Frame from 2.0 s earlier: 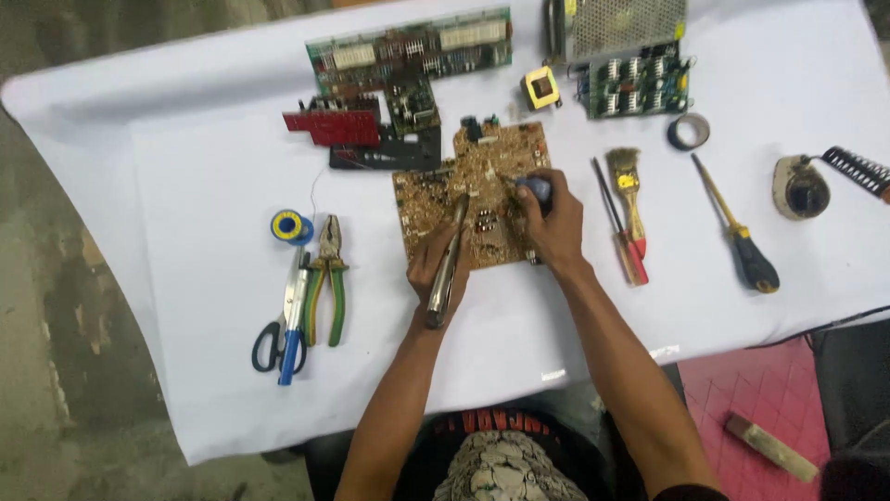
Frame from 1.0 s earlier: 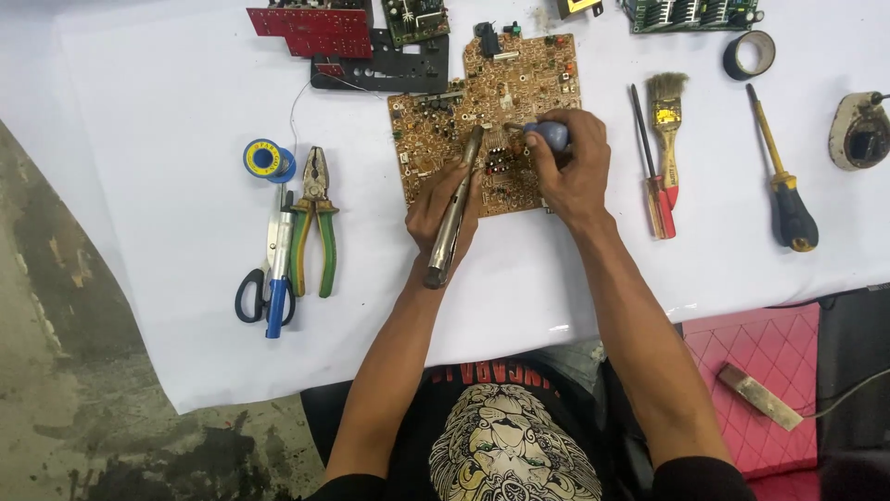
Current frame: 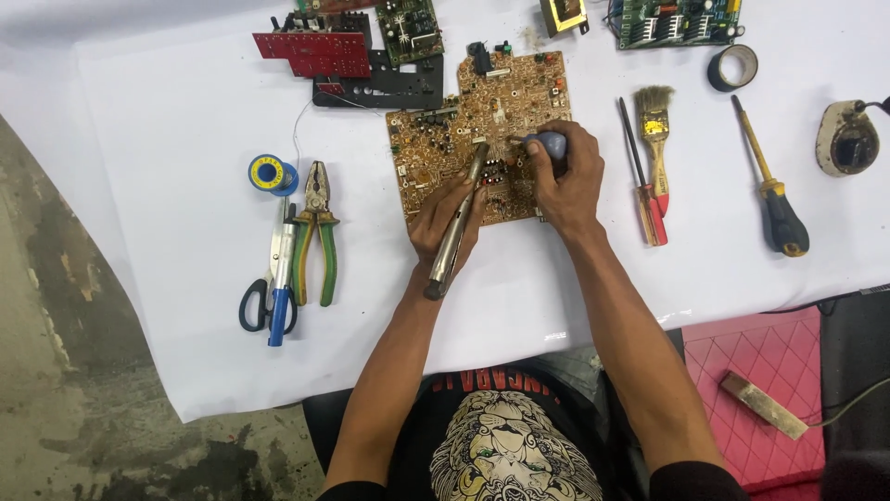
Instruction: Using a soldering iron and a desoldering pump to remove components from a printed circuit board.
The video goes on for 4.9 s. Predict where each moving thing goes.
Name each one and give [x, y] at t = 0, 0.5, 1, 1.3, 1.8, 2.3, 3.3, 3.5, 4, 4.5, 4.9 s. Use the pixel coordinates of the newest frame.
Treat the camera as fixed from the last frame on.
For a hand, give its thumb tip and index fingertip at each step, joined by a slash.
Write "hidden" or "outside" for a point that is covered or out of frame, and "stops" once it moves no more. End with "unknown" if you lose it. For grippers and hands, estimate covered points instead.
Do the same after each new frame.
silver metal desoldering pump: [455, 225] [457, 226] [455, 226] [455, 225] [455, 228] [460, 225] [473, 201] [472, 202] [468, 202] [467, 205] [475, 204]
blue-handled soldering iron: [545, 145] [543, 150] [553, 145] [551, 151] [544, 155] [549, 147] [552, 135] [550, 145] [542, 146] [543, 147] [548, 123]
left hand: [483, 189]/[473, 186] [486, 190]/[477, 186] [485, 188]/[474, 186] [483, 189]/[474, 185] [482, 191]/[475, 188] [487, 192]/[479, 186] [499, 170]/[492, 163] [497, 170]/[488, 161] [495, 167]/[486, 160] [496, 171]/[487, 166] [497, 172]/[491, 166]
right hand: [530, 141]/[542, 129] [526, 146]/[535, 138] [534, 140]/[546, 131] [532, 142]/[540, 140] [527, 146]/[536, 143] [531, 139]/[545, 133] [535, 132]/[550, 120] [533, 140]/[545, 131] [526, 144]/[540, 132] [524, 145]/[540, 131] [532, 122]/[546, 105]

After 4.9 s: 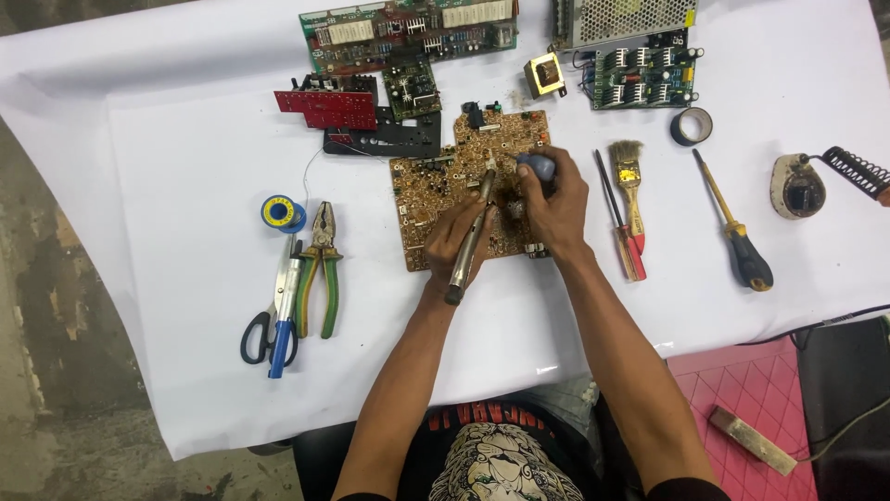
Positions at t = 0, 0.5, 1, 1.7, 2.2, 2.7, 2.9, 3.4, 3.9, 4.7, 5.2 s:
left hand: [491, 209]/[485, 204] [490, 207]/[482, 199] [493, 209]/[486, 201] [494, 210]/[486, 201] [493, 210]/[487, 201] [502, 206]/[493, 200] [508, 200]/[500, 193] [495, 196]/[488, 190] [497, 197]/[489, 193] stops
right hand: [522, 166]/[533, 152] [530, 158]/[539, 150] [516, 178]/[529, 165] [529, 174]/[538, 162] [525, 175]/[539, 161] [528, 175]/[549, 159] [533, 173]/[549, 160] [529, 172]/[546, 161] [519, 181]/[535, 172] [512, 162]/[523, 150] [522, 165]/[533, 160]

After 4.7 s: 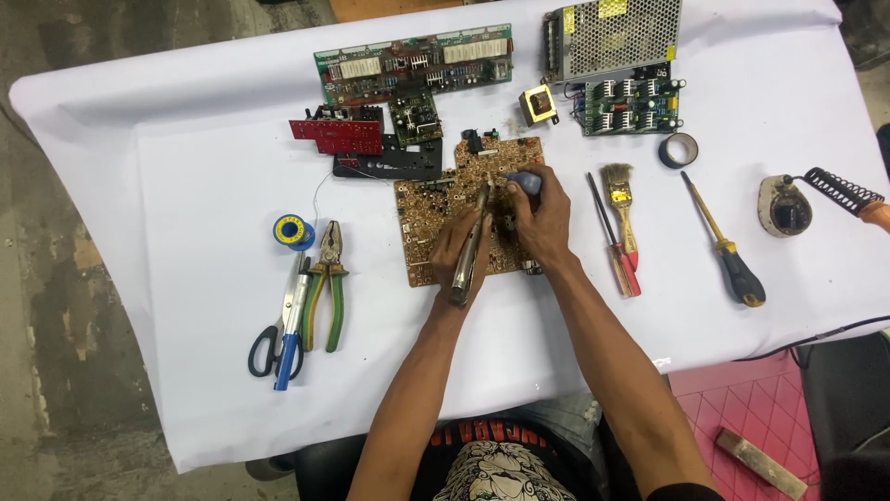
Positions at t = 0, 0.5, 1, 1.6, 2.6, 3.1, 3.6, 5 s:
silver metal desoldering pump: [470, 248] [475, 247] [471, 246] [473, 249] [478, 254] [476, 251] [447, 267] [451, 278]
blue-handled soldering iron: [524, 182] [535, 186] [527, 188] [537, 194] [534, 201] [545, 201] [530, 217] [518, 231]
left hand: [489, 217]/[482, 213] [495, 220]/[488, 215] [492, 218]/[484, 214] [492, 221]/[485, 218] [502, 224]/[494, 221] [498, 221]/[491, 218] [476, 234]/[468, 232] [466, 241]/[464, 242]
right hand: [508, 182]/[519, 171] [517, 184]/[528, 180] [508, 187]/[519, 179] [522, 187]/[533, 183] [520, 201]/[534, 189] [532, 199]/[543, 189] [518, 219]/[530, 205] [503, 230]/[517, 218]

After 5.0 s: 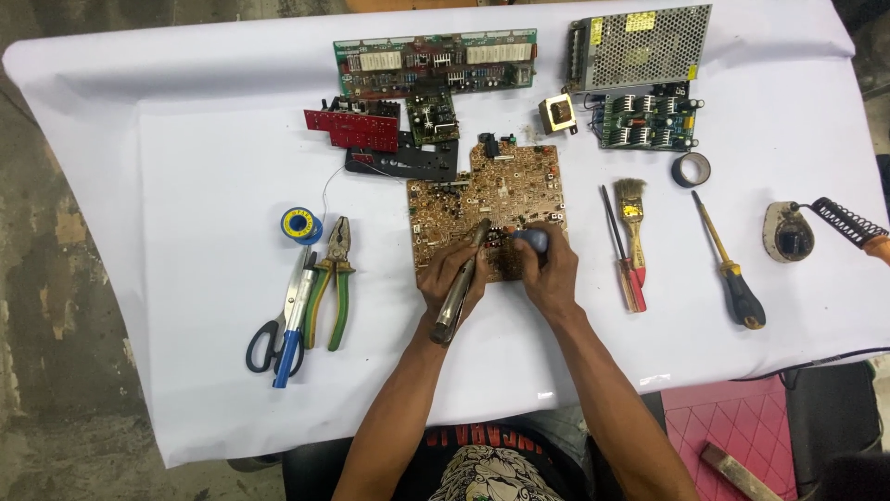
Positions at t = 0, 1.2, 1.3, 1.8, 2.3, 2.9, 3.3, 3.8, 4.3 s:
silver metal desoldering pump: [462, 285] [461, 285] [461, 286] [460, 285] [459, 282] [462, 277] [461, 277] [459, 280] [442, 254]
blue-handled soldering iron: [530, 241] [520, 230] [530, 234] [525, 235] [523, 215] [515, 210] [520, 208] [516, 207] [513, 206]
left hand: [479, 248]/[477, 249] [481, 249]/[477, 252] [481, 250]/[477, 252] [479, 248]/[475, 251] [477, 246]/[473, 249] [482, 244]/[477, 245] [483, 243]/[476, 244] [481, 245]/[475, 245] [465, 219]/[459, 221]
right hand: [515, 239]/[530, 227] [501, 233]/[515, 220] [513, 233]/[527, 223] [507, 237]/[520, 224] [507, 217]/[519, 205] [501, 211]/[514, 200] [508, 209]/[518, 197] [497, 207]/[509, 197] [496, 207]/[507, 196]

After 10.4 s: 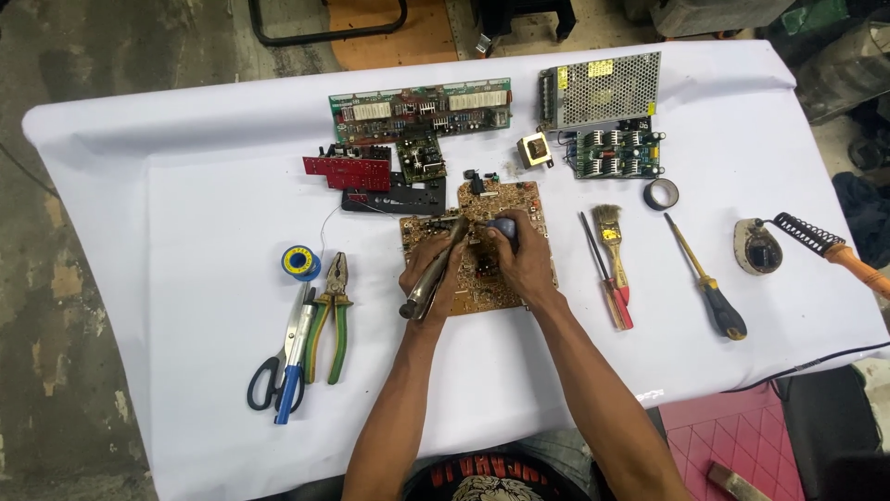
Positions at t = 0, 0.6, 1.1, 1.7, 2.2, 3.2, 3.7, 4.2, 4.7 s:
silver metal desoldering pump: [434, 270] [429, 270] [437, 270] [423, 284] [421, 312] [428, 325] [438, 328] [433, 325] [447, 329]
blue-handled soldering iron: [501, 228] [499, 228] [500, 231] [491, 254] [488, 257] [492, 262] [504, 259] [505, 249] [510, 246]
left hand: [462, 241]/[451, 241] [458, 240]/[446, 238] [463, 242]/[453, 239] [462, 262]/[452, 259] [458, 283]/[446, 282] [452, 293]/[444, 293] [463, 297]/[457, 295] [460, 294]/[450, 292] [469, 298]/[463, 296]
right hand: [488, 226]/[496, 216] [486, 229]/[495, 217] [483, 234]/[493, 221] [477, 258]/[485, 242] [476, 265]/[482, 244] [479, 264]/[485, 253] [488, 260]/[495, 250] [490, 251]/[499, 236] [492, 248]/[498, 236]

